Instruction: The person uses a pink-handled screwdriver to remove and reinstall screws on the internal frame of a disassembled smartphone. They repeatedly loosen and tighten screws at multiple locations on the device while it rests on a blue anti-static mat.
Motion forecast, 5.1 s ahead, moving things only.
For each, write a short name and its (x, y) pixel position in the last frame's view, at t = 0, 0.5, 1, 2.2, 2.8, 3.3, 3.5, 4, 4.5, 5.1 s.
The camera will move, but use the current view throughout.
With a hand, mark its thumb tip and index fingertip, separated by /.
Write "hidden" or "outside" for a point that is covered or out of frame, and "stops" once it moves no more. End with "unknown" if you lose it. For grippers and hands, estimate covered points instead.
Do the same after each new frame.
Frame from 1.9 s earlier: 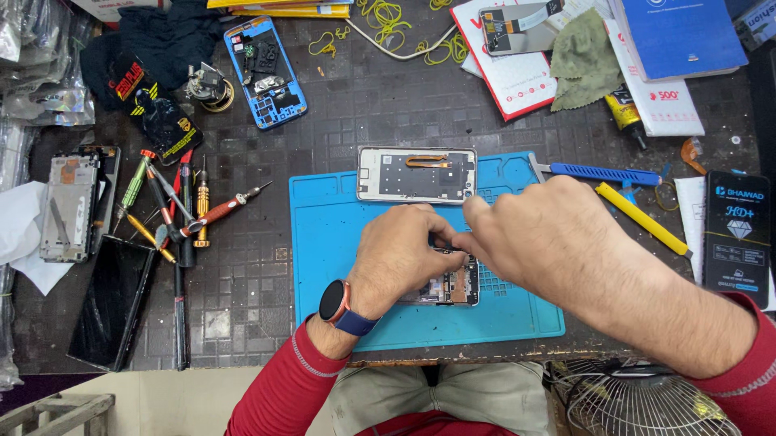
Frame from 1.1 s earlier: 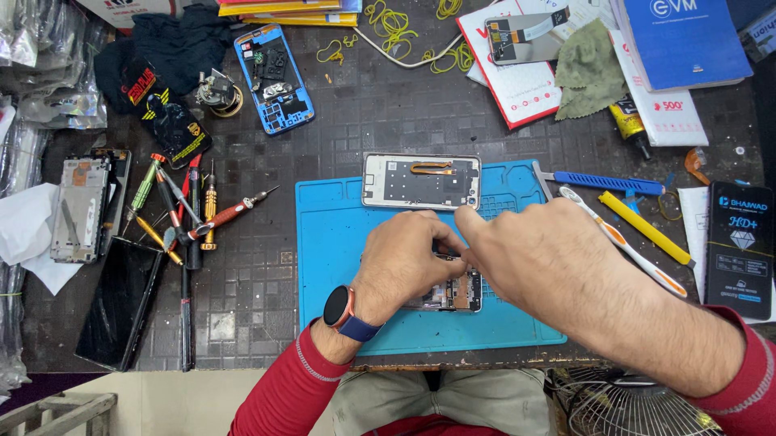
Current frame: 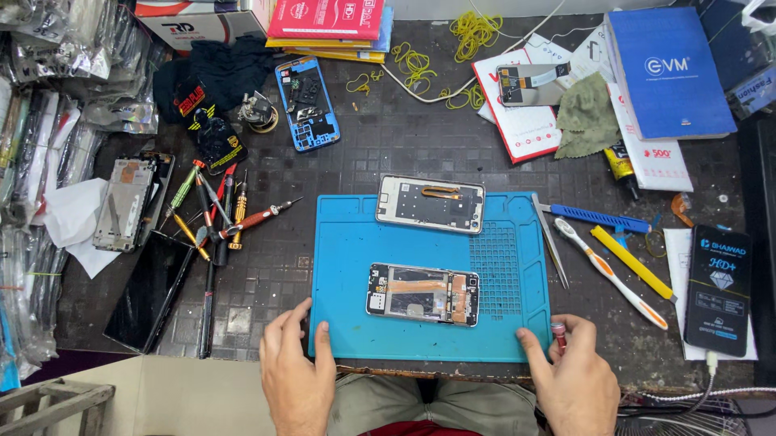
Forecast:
pink-handled screwdriver: (560, 335) (566, 344) (566, 323) (510, 259) (538, 317) stops
left hand: (323, 325)/(305, 300) (325, 327)/(317, 295) (406, 340)/(377, 275) (409, 330)/(386, 273) (457, 353)/(472, 315) stops
right hand: (524, 336)/(566, 326) (542, 341)/(564, 348) (557, 333)/(556, 317) (511, 259)/(515, 248) (527, 320)/(573, 291) (529, 323)/(573, 297) (528, 325)/(575, 299) (529, 319)/(576, 295) (524, 317)/(571, 294) (529, 322)/(575, 298)

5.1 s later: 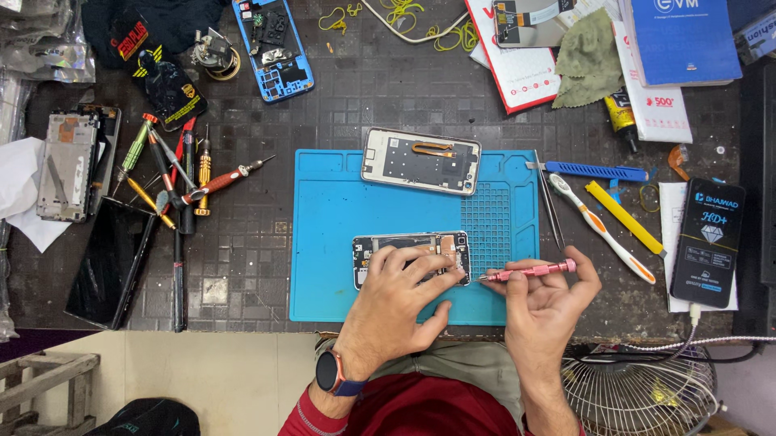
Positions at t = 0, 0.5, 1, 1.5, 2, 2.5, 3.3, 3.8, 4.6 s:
pink-handled screwdriver: (529, 271) (528, 273) (516, 295) (510, 298) (472, 280) (481, 281) (482, 284) (481, 281) hidden
right hand: (517, 274)/(565, 248) (514, 274)/(564, 249) (496, 293)/(541, 285) (494, 293)/(535, 289) (477, 299)/(489, 273) (485, 293)/(488, 270) (484, 294)/(517, 286) (485, 289)/(513, 279) (483, 295)/(524, 287)

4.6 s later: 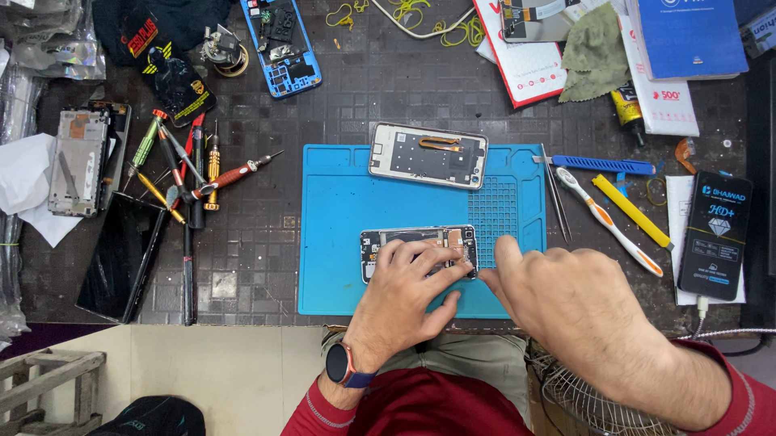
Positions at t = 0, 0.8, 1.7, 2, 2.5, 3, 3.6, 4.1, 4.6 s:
pink-handled screwdriver: hidden (483, 277) (550, 196) (492, 163) (421, 167) (417, 167) (416, 161) (393, 187) (407, 176)
right hand: (491, 289)/(532, 281) (485, 291)/(509, 281) (568, 181)/(549, 177) (482, 185)/(484, 170) (417, 172)/(424, 164) (423, 169)/(438, 165) (427, 168)/(442, 159) (401, 199)/(419, 192) (406, 189)/(425, 180)

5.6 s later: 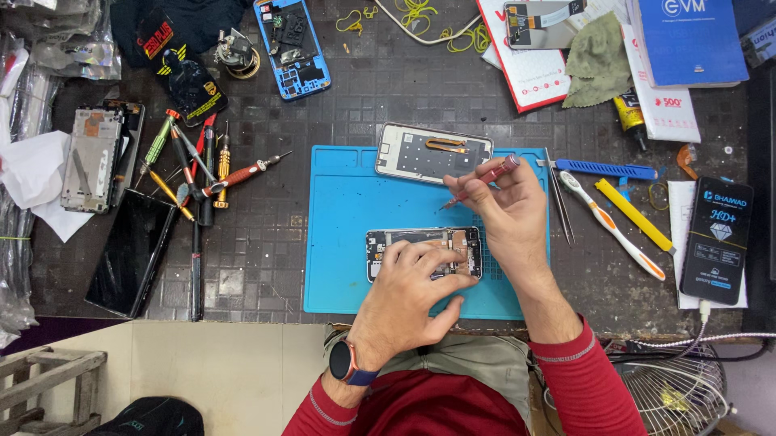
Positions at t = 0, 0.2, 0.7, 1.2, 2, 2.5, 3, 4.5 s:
pink-handled screwdriver: (480, 182) (476, 184) (534, 199) (540, 234) (530, 253) (528, 254) (523, 265) (502, 263)
right hand: (470, 183)/(479, 173) (465, 181)/(475, 173) (535, 190)/(557, 174) (518, 243)/(567, 202) (505, 265)/(570, 223) (499, 265)/(568, 224) (494, 270)/(557, 243) (496, 271)/(524, 255)

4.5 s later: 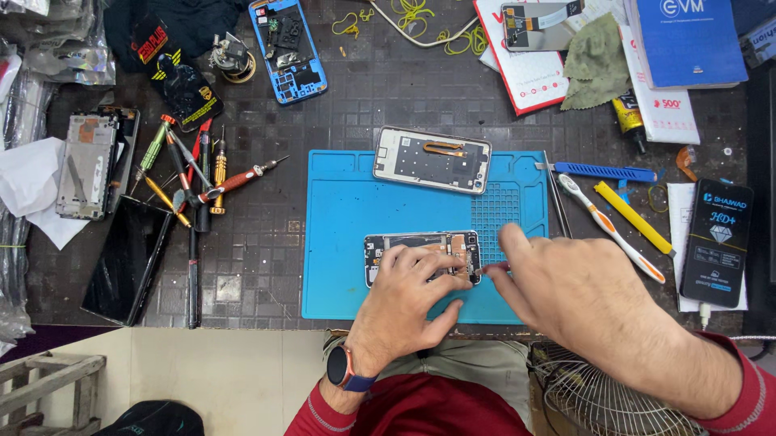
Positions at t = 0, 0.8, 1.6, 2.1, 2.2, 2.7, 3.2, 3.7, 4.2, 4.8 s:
pink-handled screwdriver: (498, 266) (487, 275) (500, 270) (532, 252) (523, 252) (561, 278) (491, 220) (451, 200) (470, 207) (438, 235)
left hand: (457, 306)/(464, 288) (455, 306)/(462, 288) (458, 305)/(465, 287) (442, 303)/(434, 247) (424, 292)/(403, 236) (387, 291)/(357, 236) (408, 292)/(374, 237) (409, 293)/(376, 237) (409, 292)/(376, 237) (386, 271)/(376, 252)
right hand: (493, 275)/(521, 258) (491, 285)/(520, 274) (499, 273)/(526, 263) (538, 256)/(550, 268) (525, 263)/(539, 270) (568, 277)/(574, 269) (494, 220)/(520, 210) (452, 199)/(470, 191) (473, 201)/(495, 185) (422, 244)/(465, 197)

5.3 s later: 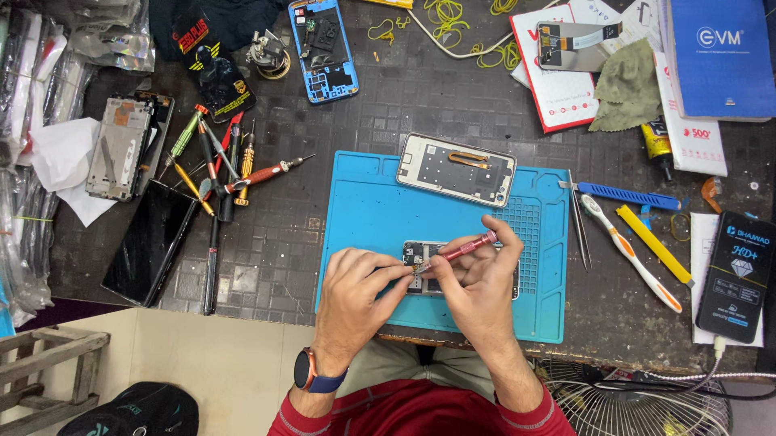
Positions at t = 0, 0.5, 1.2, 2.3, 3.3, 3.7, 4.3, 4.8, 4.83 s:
pink-handled screwdriver: (458, 252) (456, 253) (455, 243) (449, 242) (447, 246) (441, 254) hidden hidden hidden
disassembled smartphone with copper flex cable: (460, 270) (459, 270) (459, 271) (460, 270) (460, 271) (460, 271) (461, 272) (418, 282) (418, 282)
left hand: (407, 281)/(405, 269) (407, 282)/(404, 271) (408, 284)/(397, 250) (409, 286)/(390, 293) stops
right hand: (438, 260)/(482, 218) (438, 260)/(482, 220) (436, 252)/(481, 211) (429, 251)/(471, 209) (424, 254)/(465, 214) (421, 262)/(458, 228) (412, 278)/(396, 252) (417, 267)/(418, 240) (415, 266)/(422, 242)

